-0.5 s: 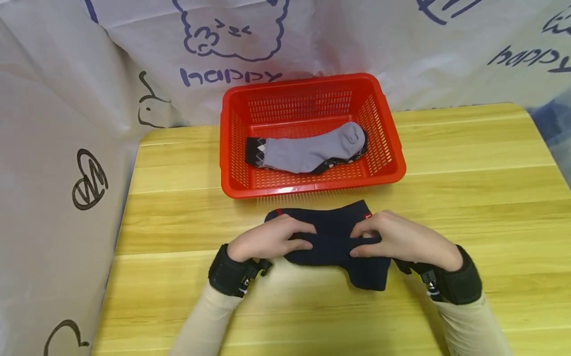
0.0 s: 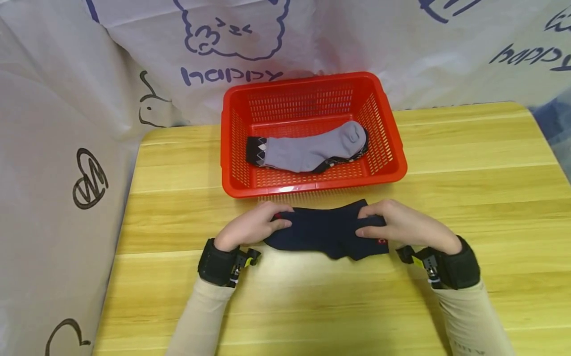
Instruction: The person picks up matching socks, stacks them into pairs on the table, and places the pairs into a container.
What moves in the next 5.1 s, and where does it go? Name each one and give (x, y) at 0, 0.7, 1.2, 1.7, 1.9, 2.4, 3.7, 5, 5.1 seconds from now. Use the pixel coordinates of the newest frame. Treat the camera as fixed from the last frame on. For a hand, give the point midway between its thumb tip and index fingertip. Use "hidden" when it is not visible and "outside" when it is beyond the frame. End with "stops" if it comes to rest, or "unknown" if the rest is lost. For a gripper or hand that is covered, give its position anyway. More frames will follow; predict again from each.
navy sock with red marks: (328, 233) (328, 227) (328, 227) (328, 228) (328, 230) (327, 234) (324, 253) (325, 198) (326, 176)
navy sock with red marks: (337, 214) (328, 221) (327, 222) (327, 223) (327, 225) (327, 229) (324, 252) (326, 193) (327, 173)
left hand: (292, 218) (287, 202) (286, 212) (288, 215) (293, 215) (292, 218) (325, 235) (279, 181) (276, 157)
right hand: (352, 231) (354, 207) (356, 205) (358, 206) (357, 209) (358, 213) (325, 225) (353, 192) (353, 168)

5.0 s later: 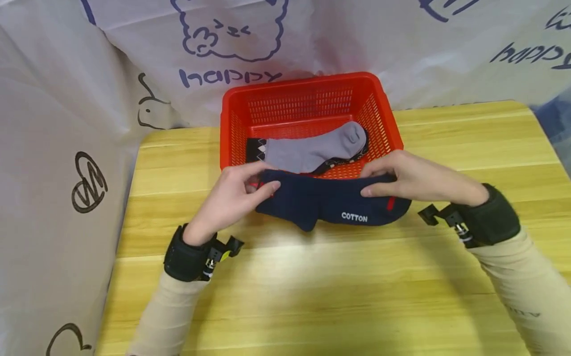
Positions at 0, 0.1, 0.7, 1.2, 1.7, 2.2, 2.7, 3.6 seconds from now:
navy sock with red marks: (326, 200) (326, 178) (313, 144) (309, 148) (309, 152) (316, 154) stops
navy sock with red marks: (326, 198) (326, 176) (313, 144) (309, 148) (309, 152) (316, 154) stops
left hand: (279, 183) (276, 159) (276, 127) (274, 137) (273, 139) (302, 161) (298, 163) (295, 166)
right hand: (354, 193) (353, 169) (338, 132) (334, 131) (333, 132) (326, 150) (327, 157) (327, 156)

